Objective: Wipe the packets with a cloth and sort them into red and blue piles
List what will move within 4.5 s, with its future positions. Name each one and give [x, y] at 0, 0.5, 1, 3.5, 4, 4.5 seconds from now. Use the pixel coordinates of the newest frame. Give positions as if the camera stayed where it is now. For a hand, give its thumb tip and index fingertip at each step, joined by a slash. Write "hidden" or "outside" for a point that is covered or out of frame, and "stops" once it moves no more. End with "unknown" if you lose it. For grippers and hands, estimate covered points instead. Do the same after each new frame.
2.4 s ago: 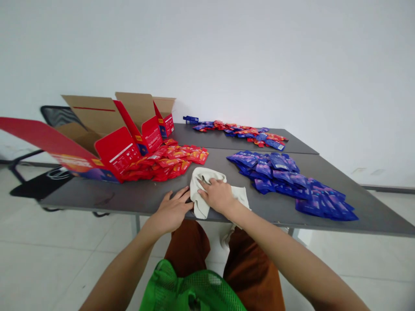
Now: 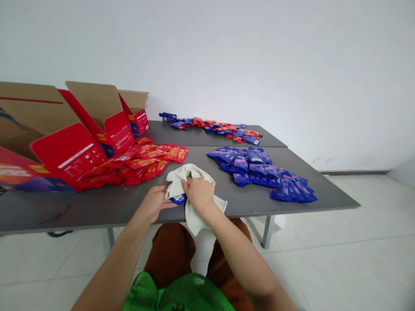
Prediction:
white cloth: [193, 193] [189, 200] [197, 195] hidden hidden [201, 186]
blue packet: [178, 196] [166, 173] [154, 149] hidden hidden hidden
right hand: [184, 183]/[189, 183] [182, 195]/[186, 192] [193, 197]/[196, 198] unknown

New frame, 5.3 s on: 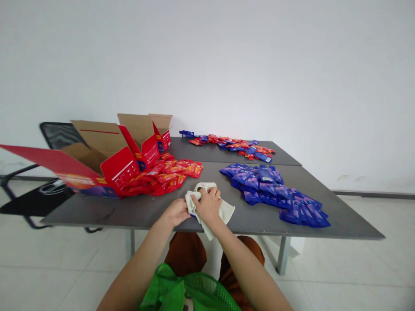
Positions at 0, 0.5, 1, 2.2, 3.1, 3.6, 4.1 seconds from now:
white cloth: [209, 204] [206, 201] [213, 198] [199, 200] [212, 199] [218, 208] [217, 211]
blue packet: [195, 174] [190, 203] hidden [201, 190] [193, 201] [193, 197] [208, 162]
right hand: [194, 194]/[200, 192] [194, 191]/[199, 189] [202, 187]/[205, 187] [185, 195]/[190, 194] [200, 189]/[204, 188] [204, 202]/[209, 202] [204, 206]/[208, 205]

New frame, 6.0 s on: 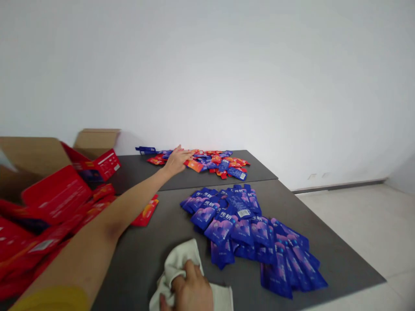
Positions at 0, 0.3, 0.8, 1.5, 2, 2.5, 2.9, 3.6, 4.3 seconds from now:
white cloth: [187, 276] [188, 302] [147, 310] [162, 263] [150, 301] [156, 267] [150, 305] [162, 284] outside
red packet: [194, 164] [166, 214] [147, 262] [151, 290] [151, 295] [148, 264] [146, 241] [155, 224] [154, 217]
left hand: [187, 163]/[194, 160] [169, 212]/[168, 215] [131, 266]/[149, 239] [134, 296]/[132, 260] [129, 295]/[128, 259] [130, 290]/[129, 260] [130, 294]/[104, 265] [161, 239]/[152, 229] [140, 252]/[133, 224]
right hand: [164, 299]/[170, 292] [166, 294]/[173, 296] [145, 301]/[155, 303] [141, 252]/[153, 239] outside/[144, 293] [131, 263]/[144, 256] [147, 298]/[156, 300] [167, 273]/[163, 263] [173, 304]/[170, 285]

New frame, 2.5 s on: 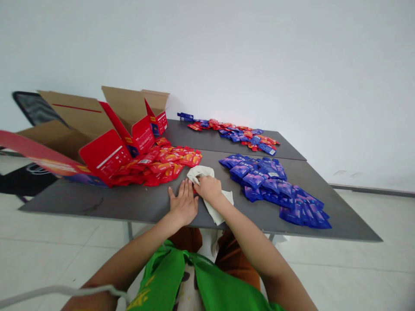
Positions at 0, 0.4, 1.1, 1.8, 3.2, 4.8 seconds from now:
white cloth: [209, 190] [218, 197] [231, 186] [232, 200] [225, 204] [236, 216]
red packet: [200, 190] [200, 176] [201, 170] [202, 164] [195, 159] [195, 159]
left hand: [196, 196]/[191, 183] [199, 196]/[186, 176] [211, 176]/[203, 170] [199, 179]/[196, 162] [200, 199]/[197, 196] [140, 136]/[146, 137]
right hand: [196, 183]/[200, 183] [219, 192]/[220, 198] [236, 180]/[229, 178] [241, 194]/[235, 188] [205, 200]/[201, 194] [219, 208]/[212, 201]

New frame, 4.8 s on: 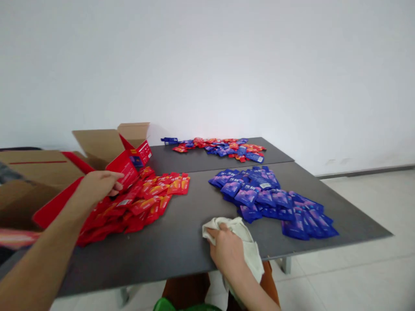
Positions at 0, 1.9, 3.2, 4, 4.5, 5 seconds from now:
white cloth: [236, 244] [224, 233] [206, 248] [221, 246] [209, 225] [207, 235]
blue packet: hidden [207, 152] [191, 211] [187, 219] [194, 234] [175, 242]
left hand: [115, 177]/[123, 176] [205, 153]/[204, 159] [186, 224]/[190, 226] [192, 227]/[193, 225] [195, 242]/[183, 225] [181, 264]/[170, 239]
right hand: [215, 239]/[207, 231] [205, 240]/[196, 230] [181, 239]/[185, 240] [199, 251]/[201, 243] [208, 220]/[202, 203] [191, 242]/[188, 222]

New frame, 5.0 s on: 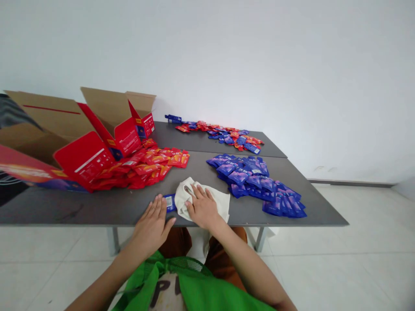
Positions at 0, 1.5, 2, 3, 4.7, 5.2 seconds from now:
white cloth: [200, 200] [211, 190] [205, 212] [210, 215] hidden [214, 208]
blue packet: [171, 203] [180, 197] [176, 190] hidden hidden hidden
left hand: [174, 219]/[167, 200] [158, 204]/[164, 192] [164, 192]/[165, 192] unknown
right hand: [186, 203]/[185, 188] [220, 184]/[217, 177] [197, 202]/[200, 198] [204, 207]/[205, 203] unknown

